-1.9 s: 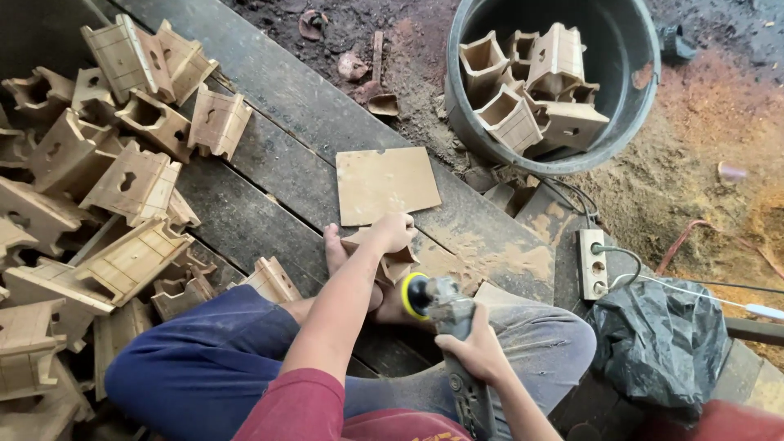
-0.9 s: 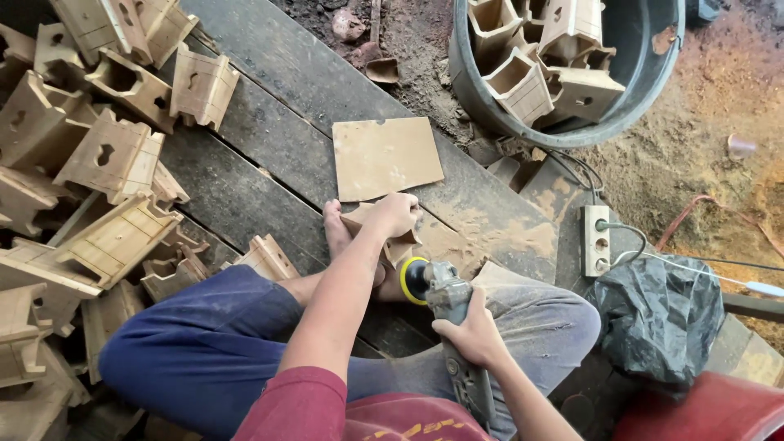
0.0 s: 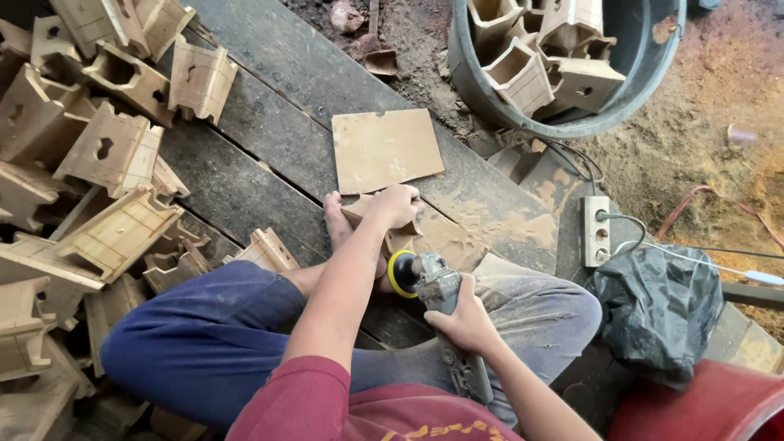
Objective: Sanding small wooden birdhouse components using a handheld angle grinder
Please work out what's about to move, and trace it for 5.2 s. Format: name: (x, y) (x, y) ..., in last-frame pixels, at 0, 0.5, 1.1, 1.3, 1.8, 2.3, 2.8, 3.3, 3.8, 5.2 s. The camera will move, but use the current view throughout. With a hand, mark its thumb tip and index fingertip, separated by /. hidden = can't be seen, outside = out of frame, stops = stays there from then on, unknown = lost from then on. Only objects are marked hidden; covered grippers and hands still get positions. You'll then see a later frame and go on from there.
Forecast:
angle grinder with yellow sanding disc: (443, 300) (437, 300) (450, 304) (446, 297) (439, 296) (440, 300) (455, 305) (502, 318) (493, 311) (484, 295)
hollow wooden birdhouse body: (390, 225) (388, 224) (392, 228) (395, 225) (390, 223) (392, 228) (392, 237) (399, 264) (400, 243) (399, 237)
left hand: (414, 204)/(415, 214) (415, 202)/(416, 212) (417, 205)/(415, 212) (420, 207)/(415, 207) (418, 203)/(418, 211) (418, 202)/(420, 212) (422, 208)/(416, 214) (386, 270)/(363, 198) (384, 260)/(393, 219) (406, 256)/(391, 210)
right hand: (423, 313)/(454, 283) (419, 310)/(449, 280) (428, 313)/(459, 285) (432, 311)/(458, 284) (419, 308)/(450, 279) (419, 311)/(452, 281) (439, 315)/(467, 287) (490, 325)/(517, 301) (480, 322)/(509, 292) (463, 301)/(496, 282)

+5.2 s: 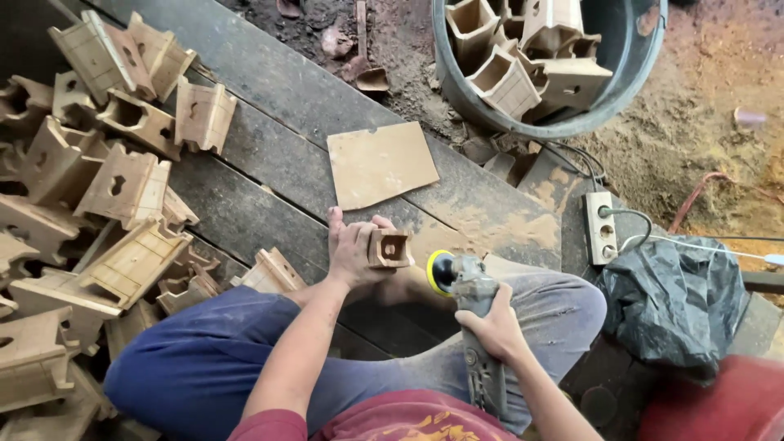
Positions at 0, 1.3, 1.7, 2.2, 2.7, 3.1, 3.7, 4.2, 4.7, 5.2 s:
angle grinder with yellow sanding disc: (475, 304) (451, 307) (461, 306) (461, 308) (467, 306) (482, 309) (451, 301) (451, 299) (464, 296) (454, 299)
hollow wooden birdhouse body: (390, 250) (390, 248) (387, 252) (390, 252) (393, 253) (397, 268) (384, 267) stops
left hand: (398, 268)/(379, 225) (393, 256)/(378, 228) (400, 268)/(380, 225) (401, 263)/(384, 225) (402, 280)/(384, 226) (405, 280)/(394, 244) (392, 276)/(383, 249) (395, 270)/(386, 241) (390, 287)/(379, 242) (390, 283)/(378, 240)
right hand: (453, 311)/(488, 290) (429, 322)/(461, 289) (442, 317)/(476, 290) (441, 319)/(474, 290) (447, 317)/(479, 289) (467, 318)/(500, 290) (438, 315)/(464, 285) (438, 312)/(465, 280) (439, 302)/(474, 279) (433, 304)/(467, 278)

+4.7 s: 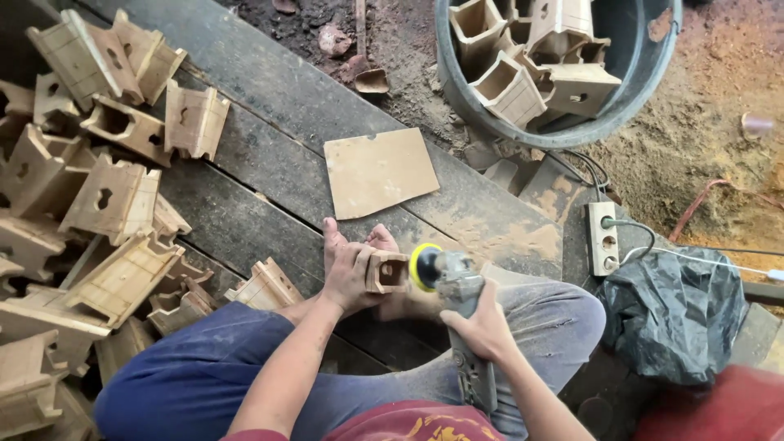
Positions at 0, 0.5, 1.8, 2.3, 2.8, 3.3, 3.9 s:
angle grinder with yellow sanding disc: (462, 304) (453, 306) (456, 304) (495, 317) (501, 322) (501, 323) (471, 319)
left hand: (388, 293)/(376, 248) (388, 289)/(374, 245) (387, 275)/(376, 251) (395, 291)/(395, 258) (399, 293)/(397, 253) (388, 294)/(388, 252) (389, 285)/(372, 247)
right hand: (437, 311)/(473, 285) (431, 313)/(465, 284) (444, 317)/(471, 286) (480, 324)/(514, 296) (488, 330)/(519, 304) (488, 331)/(520, 302) (458, 333)/(488, 296)

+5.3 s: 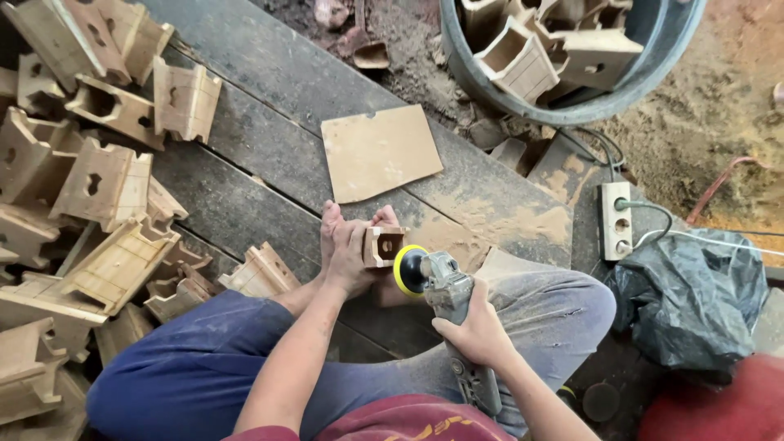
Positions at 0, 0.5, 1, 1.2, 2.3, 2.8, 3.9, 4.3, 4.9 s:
angle grinder with yellow sanding disc: (452, 306) (448, 306) (462, 302) (476, 297) (451, 308) (455, 283) (454, 282) (460, 284) (483, 291)
left hand: (382, 256)/(369, 223) (374, 244)/(369, 218) (393, 259)/(371, 216) (399, 269)/(372, 223) (396, 270)/(374, 223) (398, 279)/(378, 228) (398, 276)/(375, 228) (398, 279)/(374, 229) (382, 274)/(371, 222)
right hand: (441, 322)/(469, 284) (428, 317)/(462, 284) (439, 308)/(474, 281) (453, 302)/(491, 283) (432, 323)/(466, 286) (429, 289)/(466, 263) (427, 289)/(464, 264) (439, 290)/(474, 264) (469, 294)/(499, 272)

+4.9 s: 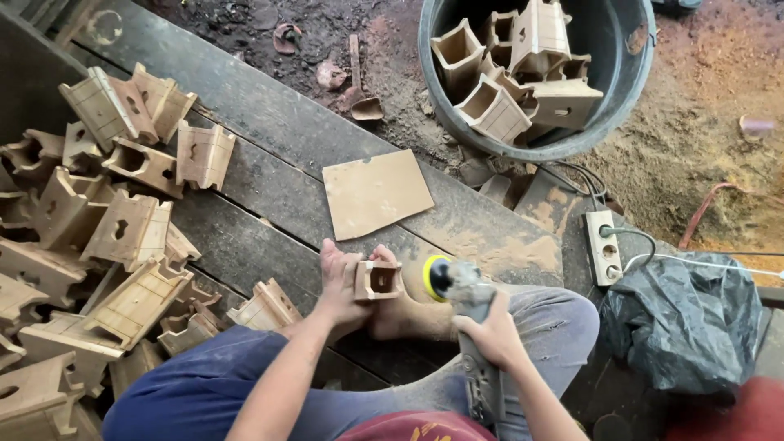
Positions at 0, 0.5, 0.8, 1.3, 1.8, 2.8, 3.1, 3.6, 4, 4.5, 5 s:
angle grinder with yellow sanding disc: (473, 315) (492, 323) (491, 323) (483, 320) (479, 320) (469, 321) (468, 320) (469, 318) (476, 317) (472, 322) (449, 325)
hollow wooden birdhouse body: (379, 281) (358, 200) (345, 188) (360, 191) (356, 194) (354, 192) (354, 191) (353, 191) (356, 205) (366, 250) (368, 274)
left hand: (376, 304)/(362, 255) (352, 218)/(351, 201) (366, 204)/(362, 195) (376, 202)/(363, 169) (359, 218)/(357, 167) (359, 218)/(355, 164) (358, 216)/(354, 162) (368, 200)/(345, 155) (344, 192)/(349, 186) (356, 275)/(347, 219) (366, 302)/(353, 252)
right hand: (458, 319)/(489, 295) (483, 328)/(502, 306) (481, 327)/(500, 305) (473, 324)/(493, 304) (468, 326)/(490, 302) (458, 327)/(480, 302) (458, 327)/(479, 301) (459, 327)/(479, 301) (468, 326)/(489, 298) (460, 329)/(485, 296) (427, 332)/(461, 294)

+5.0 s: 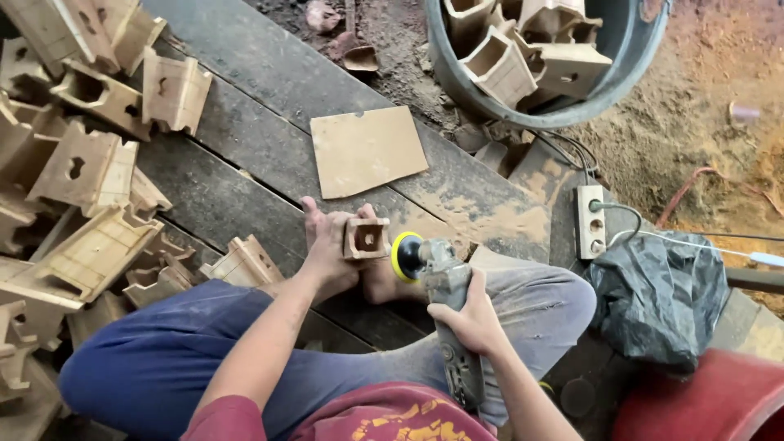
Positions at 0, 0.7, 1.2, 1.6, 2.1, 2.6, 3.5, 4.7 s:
angle grinder with yellow sanding disc: (448, 296) (437, 299) (440, 295) (445, 295) (488, 293) (481, 292) stops
hollow wooden birdhouse body: (366, 239) (369, 236) (370, 234) (370, 238) (382, 168) (359, 157) (367, 143) (368, 141)
left hand: (362, 267)/(353, 215) (369, 258)/(354, 212) (372, 258)/(356, 214) (373, 258)/(357, 215) (368, 165)/(369, 158) (335, 133)/(355, 157) (368, 172)/(369, 120) (368, 168)/(366, 114)
right hand: (427, 302)/(462, 267) (415, 310)/(451, 273) (416, 306)/(453, 273) (421, 306)/(456, 274) (474, 300)/(498, 276) (470, 298)/(495, 273) stops

